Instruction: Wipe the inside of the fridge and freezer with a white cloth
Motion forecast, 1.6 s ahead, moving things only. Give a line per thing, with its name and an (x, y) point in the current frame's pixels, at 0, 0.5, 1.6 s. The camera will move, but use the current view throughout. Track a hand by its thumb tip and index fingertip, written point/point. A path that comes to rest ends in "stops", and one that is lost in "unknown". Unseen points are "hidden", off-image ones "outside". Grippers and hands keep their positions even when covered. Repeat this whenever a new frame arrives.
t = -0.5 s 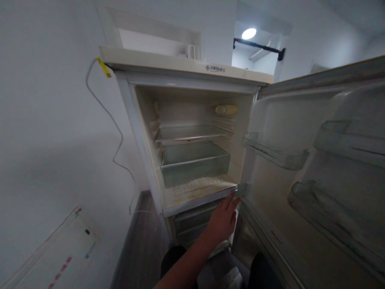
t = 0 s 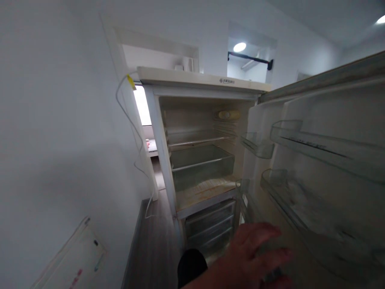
white cloth: hidden (225, 265) (235, 224)
white upper fridge door: (282, 145) (223, 154) (199, 139)
left hand: outside/(292, 255) (202, 248)/(179, 199) (236, 231)/(231, 221)

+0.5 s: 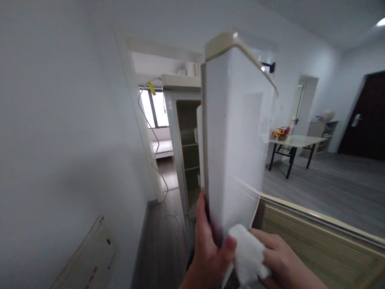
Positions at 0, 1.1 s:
white cloth: (247, 255) (247, 222)
white upper fridge door: (238, 153) (210, 140)
left hand: (230, 235)/(203, 193) (249, 228)/(243, 219)
right hand: (251, 273)/(247, 269) (247, 216)/(242, 219)

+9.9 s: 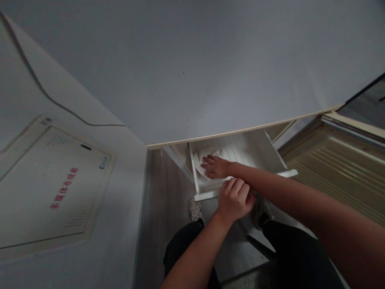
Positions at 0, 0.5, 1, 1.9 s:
white cloth: (206, 161) (205, 152) (240, 149) (237, 153)
white freezer drawer: (238, 163) (235, 167) (228, 165) (227, 166)
left hand: (249, 191)/(247, 194) (247, 194)/(234, 184) stops
right hand: (208, 176)/(202, 166) (201, 159)/(205, 144) (230, 158)/(228, 146) (249, 171)/(238, 144)

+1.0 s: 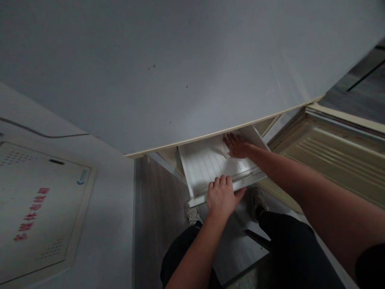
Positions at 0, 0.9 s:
right hand: (222, 156)/(219, 144) (242, 167)/(229, 142)

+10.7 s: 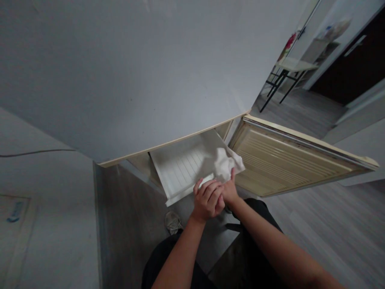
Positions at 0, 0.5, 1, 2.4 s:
white cloth: hidden hidden (229, 165) (211, 154)
white freezer drawer: (192, 165) (193, 163) (192, 163) (184, 150)
left hand: (222, 197)/(226, 190) (219, 192)/(220, 190) (222, 185)/(219, 172) (201, 159)/(196, 154)

